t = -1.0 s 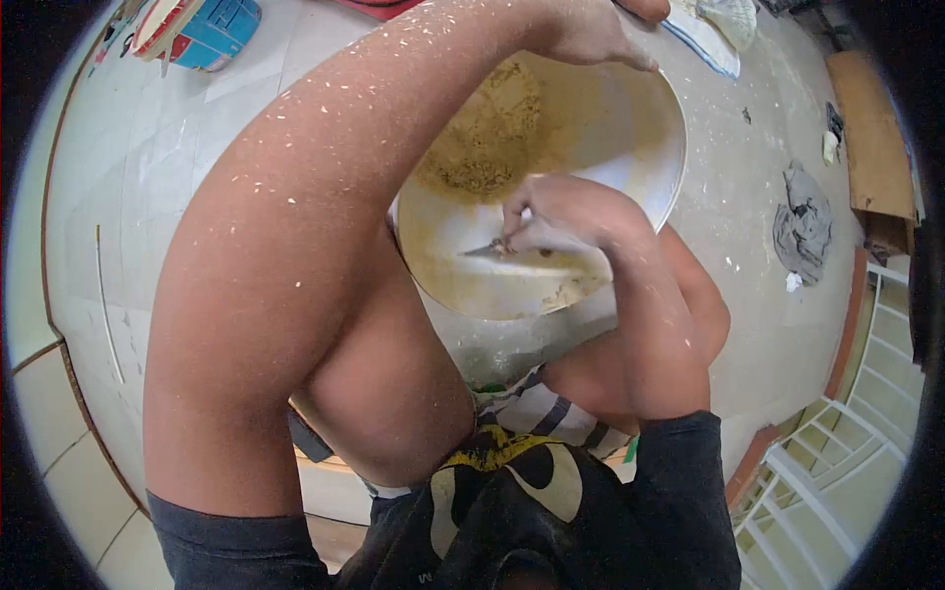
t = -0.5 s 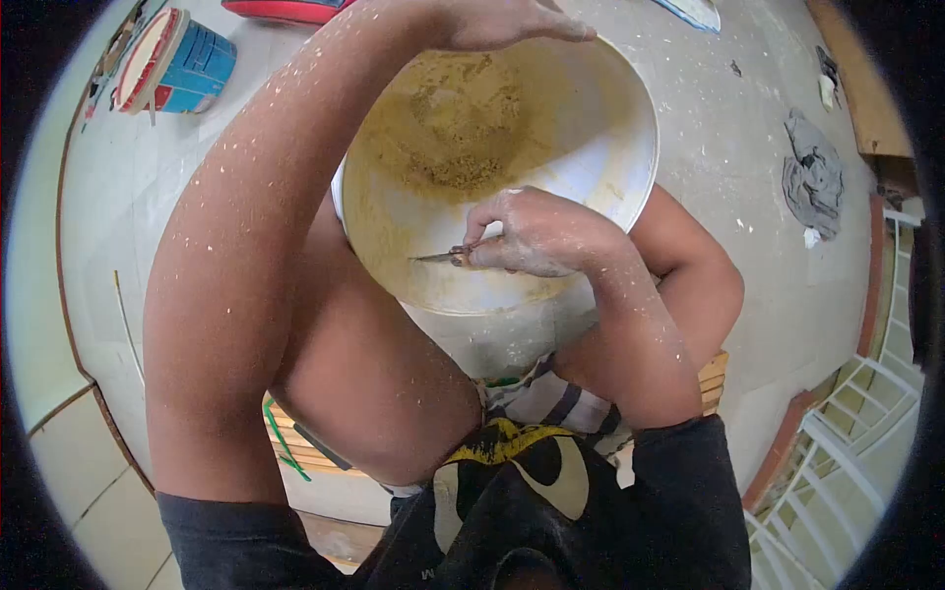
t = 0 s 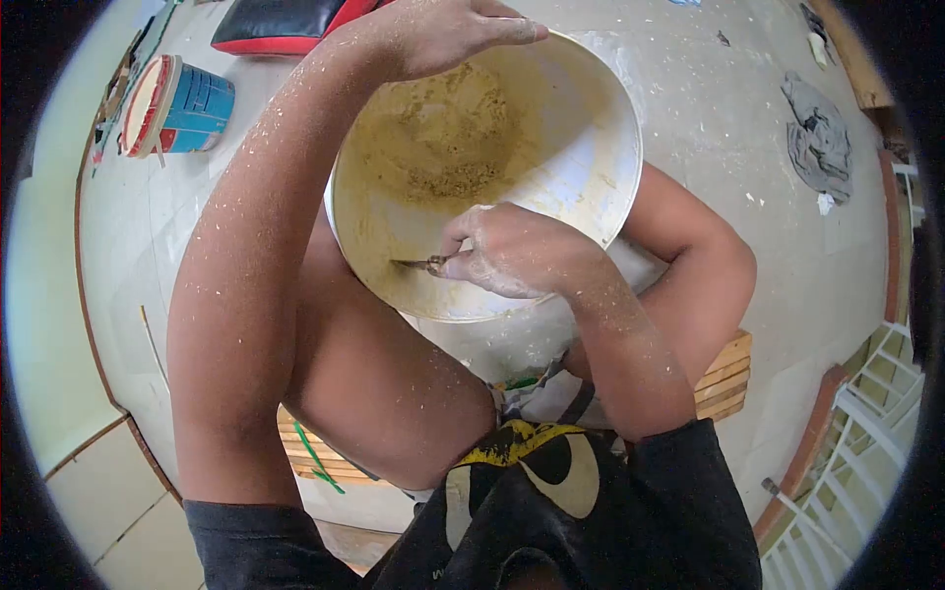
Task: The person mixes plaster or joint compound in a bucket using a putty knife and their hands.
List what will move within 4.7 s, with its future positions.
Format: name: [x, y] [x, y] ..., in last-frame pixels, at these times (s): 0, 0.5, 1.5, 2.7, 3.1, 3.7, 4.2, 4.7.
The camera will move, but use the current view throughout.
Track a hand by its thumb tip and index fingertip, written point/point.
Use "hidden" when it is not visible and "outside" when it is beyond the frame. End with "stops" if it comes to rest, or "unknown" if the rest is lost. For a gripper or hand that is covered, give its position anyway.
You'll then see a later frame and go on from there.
putty knife: [434, 265] [433, 260] [515, 305] [519, 284] [484, 273] [494, 280] [519, 291] [514, 247]
left hand: [541, 29]/[510, 33] [536, 23]/[505, 24] [556, 26]/[520, 27] [553, 31]/[514, 35] [563, 40]/[514, 41] [581, 50]/[528, 42] [558, 45]/[522, 25] [545, 46]/[534, 31]
right hand: [445, 270]/[452, 256] [449, 273]/[460, 261] [547, 317]/[532, 295] [535, 274]/[535, 266] [512, 306]/[499, 271] [492, 252]/[483, 221] [536, 293]/[527, 281] [518, 247]/[529, 244]

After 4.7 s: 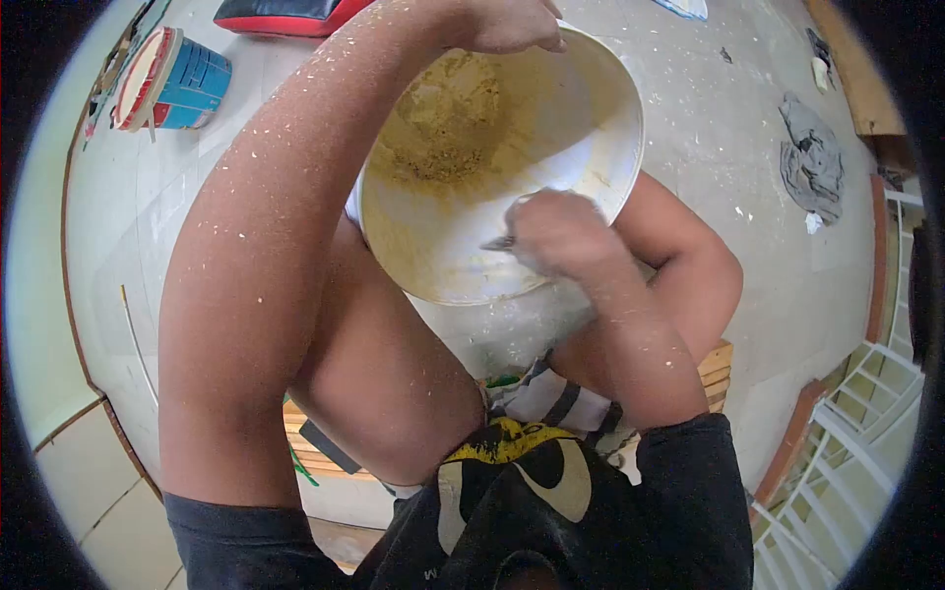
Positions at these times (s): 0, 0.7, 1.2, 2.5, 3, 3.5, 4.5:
white plastic bucket with yellow plaster residue: [501, 162] [498, 161] [500, 158] [498, 150] [500, 151] [501, 141] [465, 178]
putty knife: [506, 243] [467, 210] [449, 187] [431, 185] [427, 192] [418, 183] [544, 249]
left hand: [558, 46]/[547, 31] [545, 42]/[539, 31] [553, 42]/[538, 31] [555, 36]/[533, 26] [553, 43]/[536, 22] [554, 35]/[540, 13] [460, 67]/[457, 29]
right hand: [511, 243]/[521, 241] [461, 195]/[465, 190] [470, 176]/[473, 169] [444, 166]/[445, 159] [436, 157]/[439, 150] [438, 183]/[447, 183] [551, 281]/[576, 230]

